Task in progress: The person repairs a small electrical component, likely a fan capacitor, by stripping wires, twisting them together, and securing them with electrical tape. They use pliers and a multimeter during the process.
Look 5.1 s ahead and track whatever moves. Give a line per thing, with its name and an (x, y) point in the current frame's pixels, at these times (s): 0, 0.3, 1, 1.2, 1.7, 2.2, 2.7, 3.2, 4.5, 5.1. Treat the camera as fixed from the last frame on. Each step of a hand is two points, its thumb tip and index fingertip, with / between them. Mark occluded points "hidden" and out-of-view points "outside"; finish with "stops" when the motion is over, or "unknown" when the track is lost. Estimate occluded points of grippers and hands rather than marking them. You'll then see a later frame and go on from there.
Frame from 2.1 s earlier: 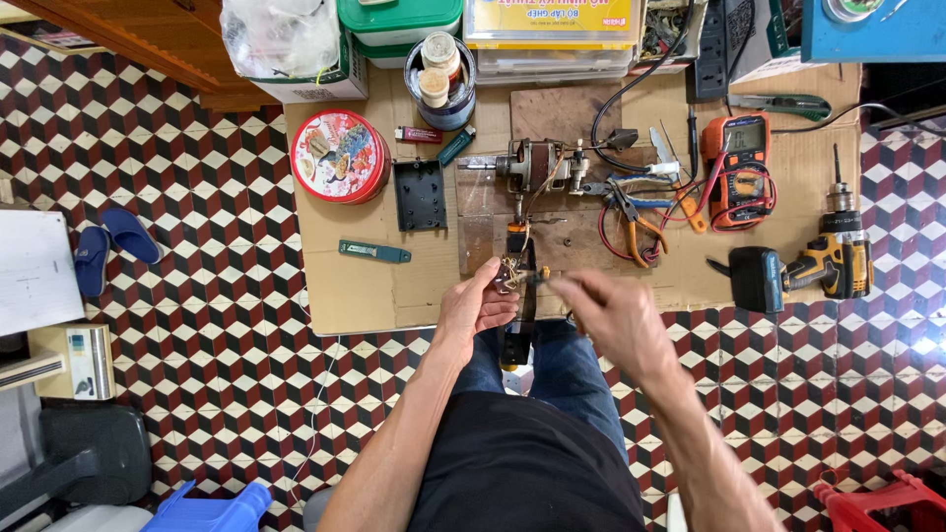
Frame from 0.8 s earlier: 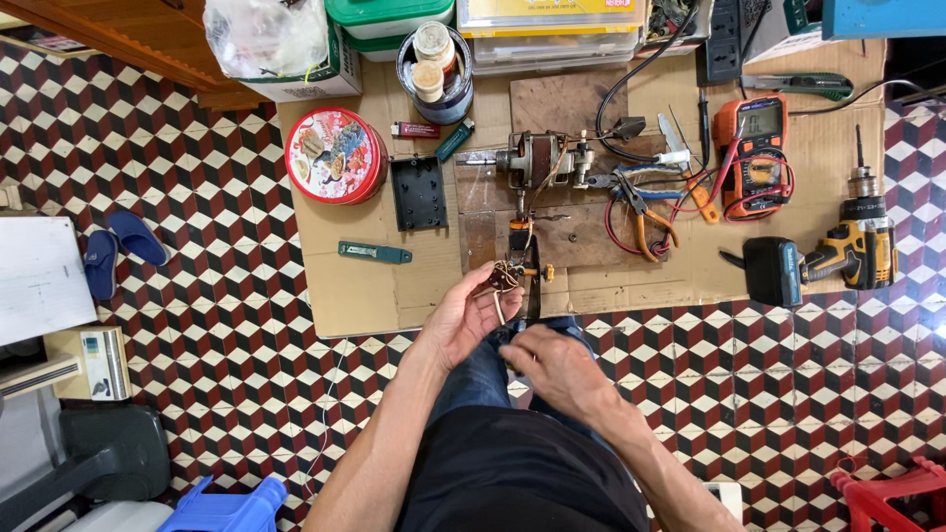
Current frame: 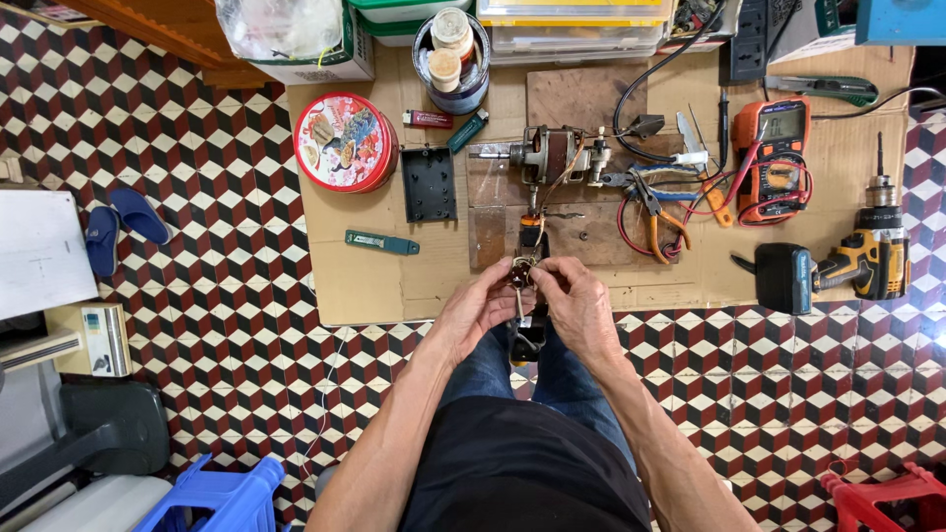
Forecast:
small rotary switch with wires: (522, 273) (523, 270) (518, 264) (519, 265) (518, 265) (513, 264) (528, 273) (527, 274) (528, 297) (527, 291)
left hand: (503, 260)/(526, 273) (504, 253)/(527, 274) (503, 239)/(512, 268) (504, 240)/(511, 269) (502, 239)/(513, 265) (496, 238)/(513, 263) (505, 259)/(521, 273) (508, 257)/(523, 269) (528, 299)/(531, 309) (519, 298)/(520, 295)
right hand: (537, 273)/(539, 270) (539, 270)/(541, 269) (534, 256)/(535, 270) (534, 257)/(533, 270) (531, 253)/(533, 270) (533, 249)/(528, 262) (526, 308)/(532, 295) (557, 311)/(553, 313) (558, 344)/(561, 335) (536, 314)/(527, 290)

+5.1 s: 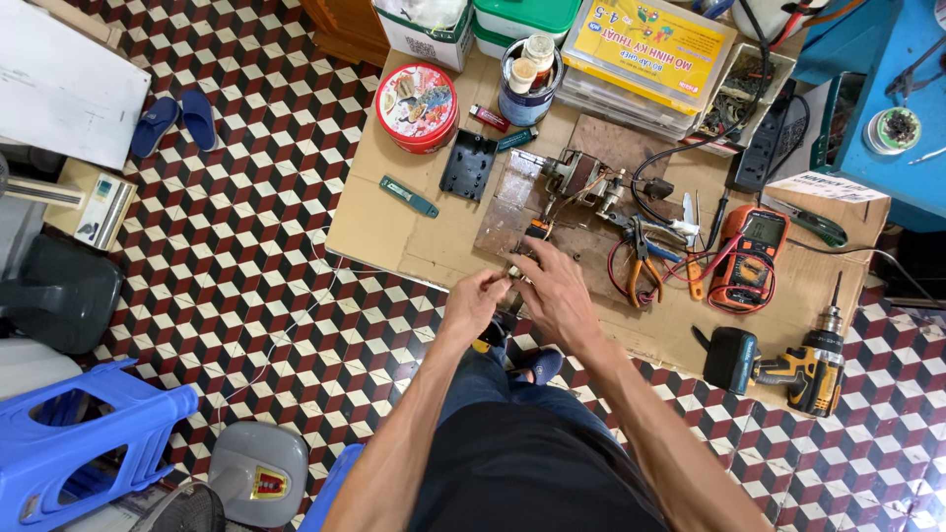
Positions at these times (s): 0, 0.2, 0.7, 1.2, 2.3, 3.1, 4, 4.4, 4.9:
small rotary switch with wires: (517, 272) (514, 261) (530, 257) (523, 255) (524, 259) (548, 283) (551, 291) (553, 285) (532, 256)
left hand: (506, 282)/(507, 283) (503, 262)/(501, 260) (515, 253)/(516, 255) (510, 252)/(507, 254) (514, 261)/(509, 262) (531, 298)/(537, 309) (533, 294)/(541, 305) (549, 305)/(550, 296) (502, 263)/(505, 260)
right hand: (520, 283)/(520, 262) (516, 264)/(515, 254) (534, 249)/(531, 243) (527, 251)/(530, 252) (525, 251)/(529, 248) (540, 318)/(548, 311) (548, 329)/(551, 327) (557, 322)/(556, 317) (543, 328)/(557, 287)

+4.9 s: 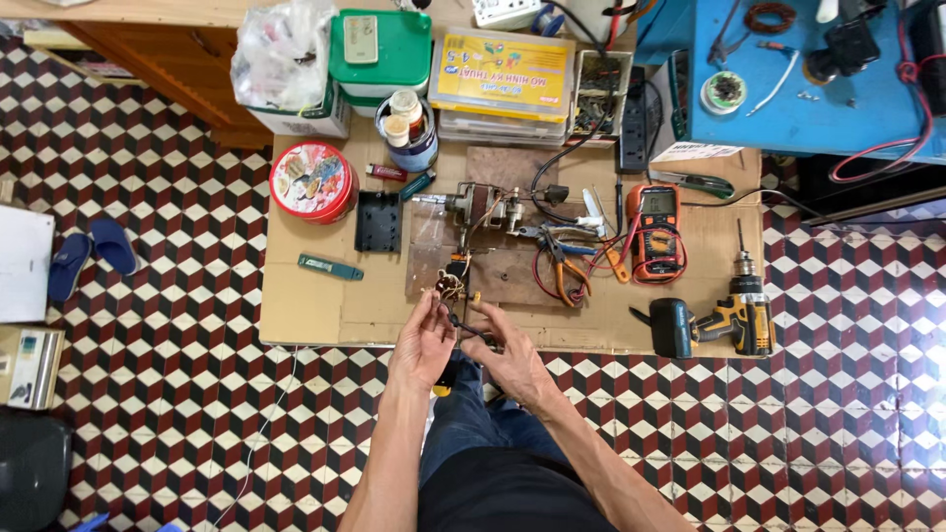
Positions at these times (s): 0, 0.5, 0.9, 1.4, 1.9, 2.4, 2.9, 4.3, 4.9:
small rotary switch with wires: (448, 285) (450, 284) (443, 277) (457, 281) (474, 288) (474, 288) (469, 283) (464, 289) (468, 295)
red multimeter probe: (631, 235) (631, 235) (631, 235) (631, 235) (656, 241) (788, 196) hidden (565, 308) (522, 324)
black multimeter probe: hidden hidden hidden hidden hidden (798, 184) hidden (546, 297) (502, 316)
orange-handled pliers: (565, 266) (565, 266) (565, 266) (565, 266) (565, 266) (599, 273) stops
left hand: (425, 299)/(429, 295) (428, 296)/(433, 296) (420, 276)/(426, 278) (444, 286)/(445, 286) (460, 302)/(462, 302) (459, 300)/(461, 299) (461, 294)/(462, 292) (471, 301)/(475, 298) (468, 309)/(472, 303)
right hand: (469, 348)/(475, 307) (497, 389)/(497, 345) (574, 363)/(586, 335) (627, 281)/(634, 277) (655, 226)/(658, 224) (806, 153)/(799, 171) outside (565, 316)/(554, 298) (520, 333)/(510, 315)

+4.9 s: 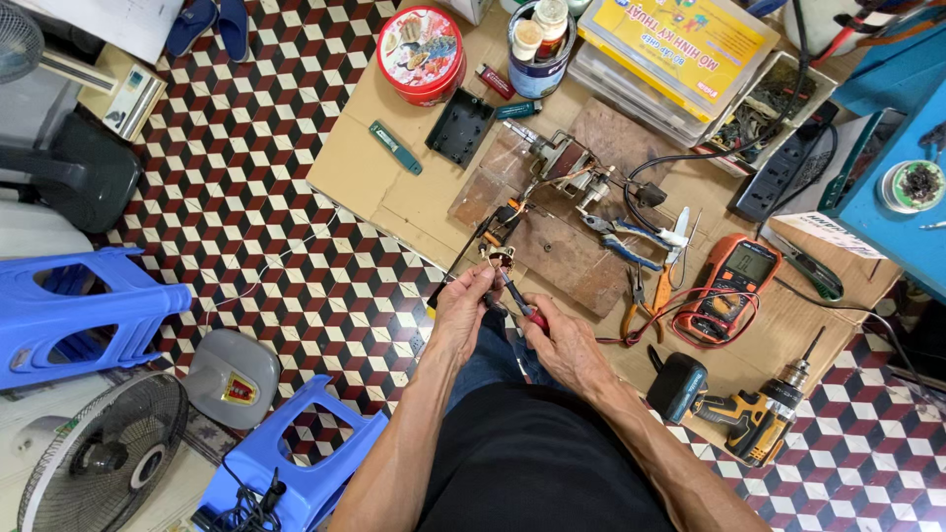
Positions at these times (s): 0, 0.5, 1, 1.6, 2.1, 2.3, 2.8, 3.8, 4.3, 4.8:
small rotary switch with wires: (497, 257) (489, 260) (459, 261) (460, 265) (466, 262) (461, 255) (461, 259) (492, 254) (478, 241) (472, 245)
red multimeter probe: (532, 313) (506, 313) (547, 280) (612, 314) (557, 282) (541, 270) (557, 255) (520, 255) (501, 244) (511, 261)
black multimeter probe: (516, 296) (494, 300) (459, 301) (457, 294) (467, 298) (459, 291) (454, 287) (498, 290) (467, 281) (456, 280)
left hand: (489, 271)/(497, 267) (479, 273)/(482, 275) (431, 262)/(439, 267) (431, 258)/(437, 263) (438, 258)/(445, 262) (432, 247)/(438, 252) (431, 252)/(435, 258) (473, 250)/(479, 253) (460, 242)/(465, 247) (453, 240)/(459, 243)
right hand: (522, 322)/(524, 299) (501, 325)/(498, 301) (542, 275)/(538, 263) (604, 315)/(597, 305) (555, 285)/(551, 273) (539, 274)/(537, 253) (552, 259)/(551, 239) (507, 260)/(506, 261) (492, 247)/(488, 258) (506, 254)/(498, 263)

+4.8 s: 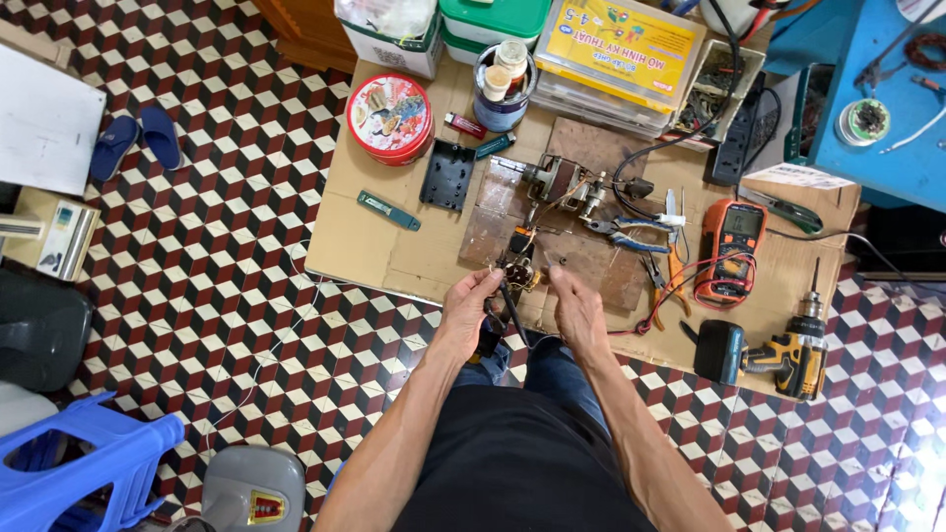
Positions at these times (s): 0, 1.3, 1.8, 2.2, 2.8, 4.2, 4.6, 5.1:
red multimeter probe: (559, 276) (553, 283) (559, 283) (559, 283) (561, 283) (551, 301) stops
right hand: (555, 272)/(546, 282) (541, 286)/(536, 295) (548, 282)/(538, 289) (548, 283)/(536, 284) (549, 283)/(540, 275) (553, 296)/(546, 283) stops

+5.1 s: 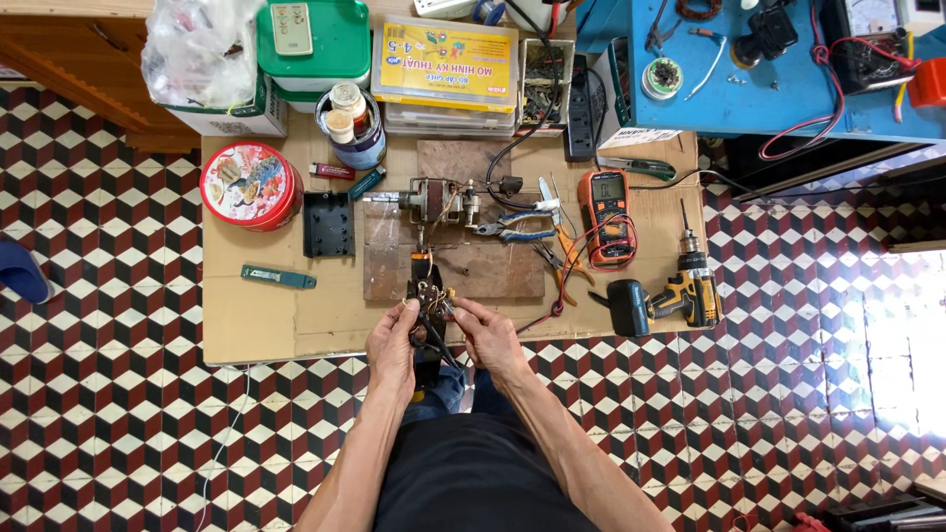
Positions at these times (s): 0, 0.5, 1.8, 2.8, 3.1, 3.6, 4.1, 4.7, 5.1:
red multimeter probe: (460, 315) (460, 311) (464, 316) (469, 310) (469, 315) (469, 315) (472, 318) (475, 323) (480, 322)
left hand: (412, 305)/(412, 304) (413, 303)/(412, 304) (415, 305)/(418, 304) (421, 303)/(422, 304) (419, 302)/(421, 303) (427, 305)/(424, 307) stops
right hand: (458, 313)/(450, 302) (460, 312)/(452, 300) (464, 313)/(452, 304) (471, 310)/(462, 300) (469, 312)/(457, 302) (471, 311)/(463, 298) (473, 311)/(465, 299) (478, 315)/(462, 303) (483, 314)/(468, 300)

